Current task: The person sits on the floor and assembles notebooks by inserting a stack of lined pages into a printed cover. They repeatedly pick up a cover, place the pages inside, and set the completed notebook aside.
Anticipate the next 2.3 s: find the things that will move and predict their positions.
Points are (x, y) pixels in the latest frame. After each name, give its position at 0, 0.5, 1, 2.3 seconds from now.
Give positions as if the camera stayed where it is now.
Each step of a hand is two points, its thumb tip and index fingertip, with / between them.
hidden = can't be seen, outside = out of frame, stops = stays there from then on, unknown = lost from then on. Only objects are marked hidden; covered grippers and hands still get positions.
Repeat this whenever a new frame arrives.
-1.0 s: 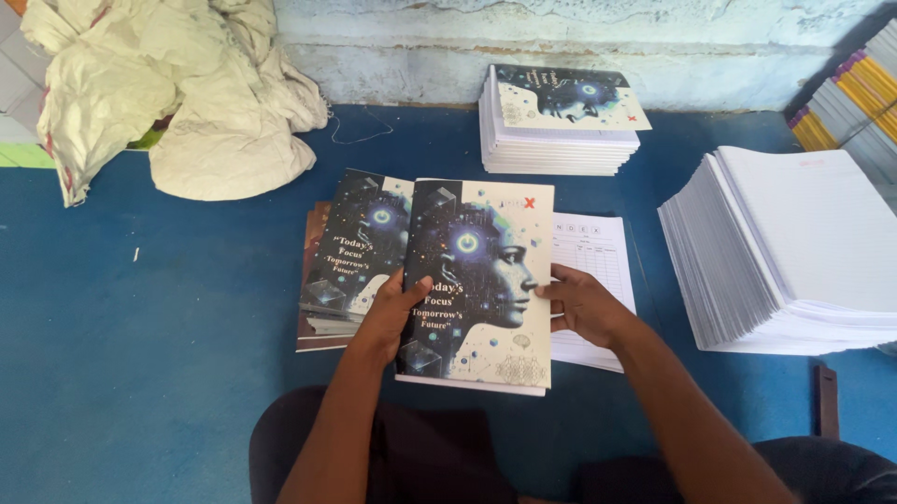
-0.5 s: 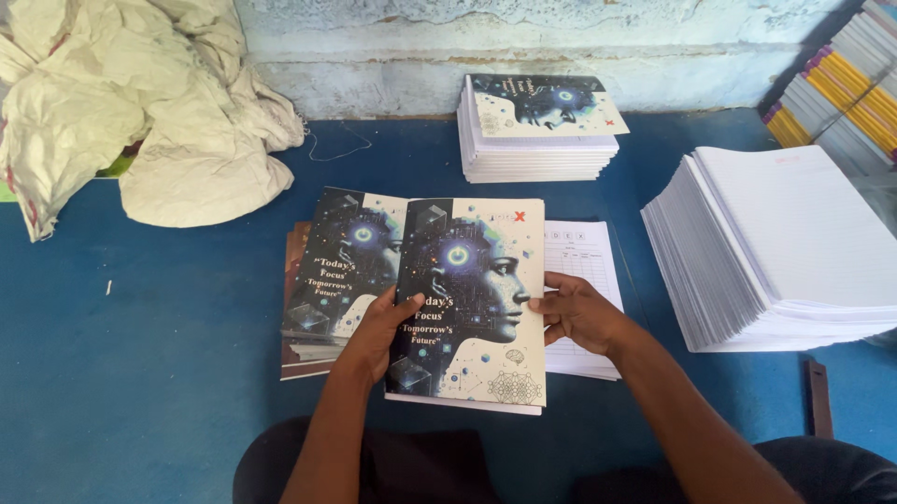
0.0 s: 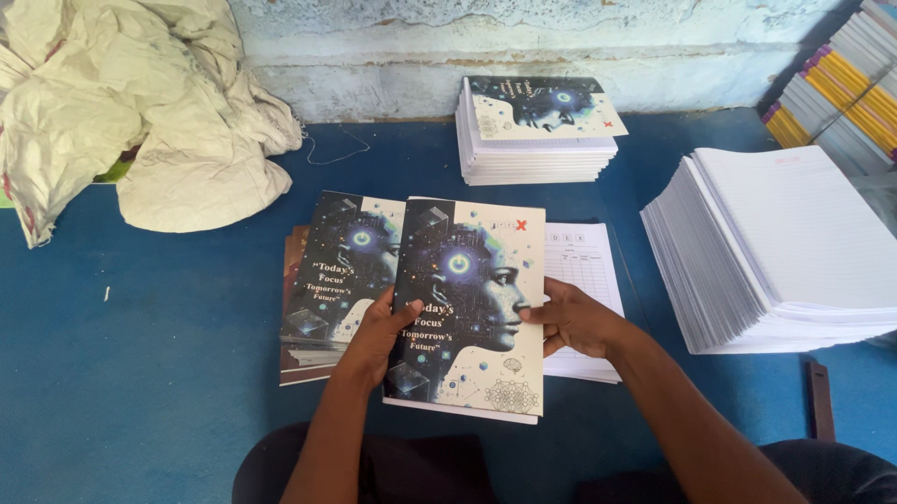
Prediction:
assembled notebook with printed face cover: (467, 308) (502, 236) (565, 100) (537, 98)
left hand: (422, 302)/(425, 287) (393, 283)/(412, 294) (405, 287)/(415, 307) (414, 289)/(421, 311)
right hand: (519, 311)/(512, 293) (548, 252)/(543, 239) (571, 131)/(572, 125) (541, 119)/(549, 159)

